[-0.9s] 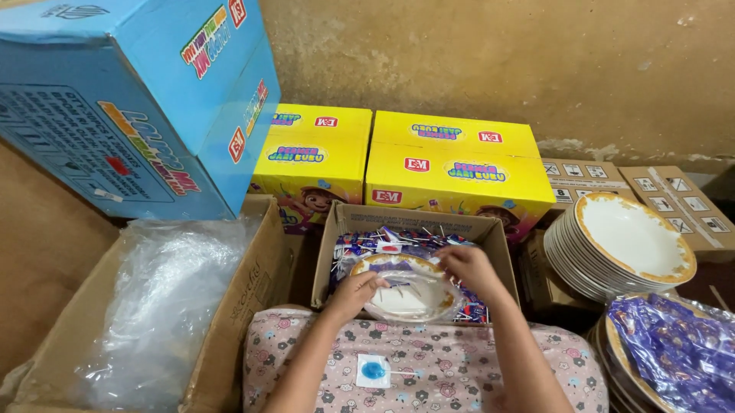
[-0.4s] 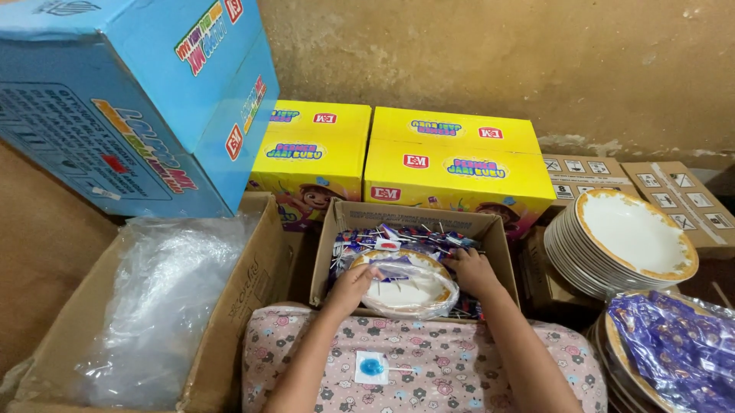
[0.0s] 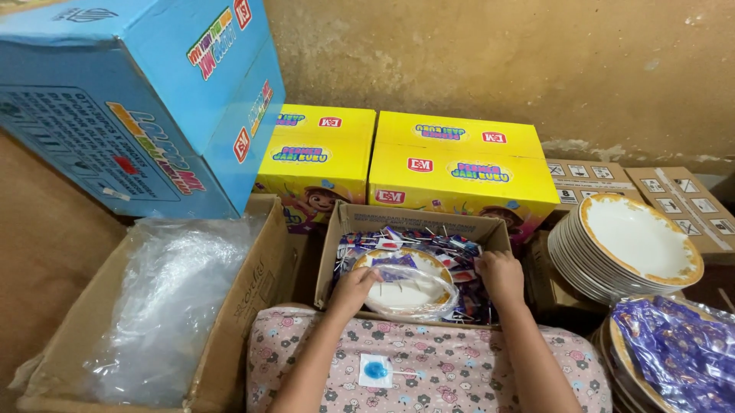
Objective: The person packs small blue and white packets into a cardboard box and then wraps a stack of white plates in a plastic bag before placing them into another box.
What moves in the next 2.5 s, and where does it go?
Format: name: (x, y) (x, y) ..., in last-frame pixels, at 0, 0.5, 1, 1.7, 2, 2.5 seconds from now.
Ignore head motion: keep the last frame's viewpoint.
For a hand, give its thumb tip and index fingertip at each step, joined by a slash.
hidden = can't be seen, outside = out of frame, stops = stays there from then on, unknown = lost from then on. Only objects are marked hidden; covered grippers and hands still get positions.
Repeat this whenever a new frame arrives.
right hand: (479, 264)/(483, 264) (428, 295)/(420, 291) (397, 305)/(391, 301) (420, 282)/(404, 280) (464, 294)/(455, 291) (472, 293)/(465, 283)

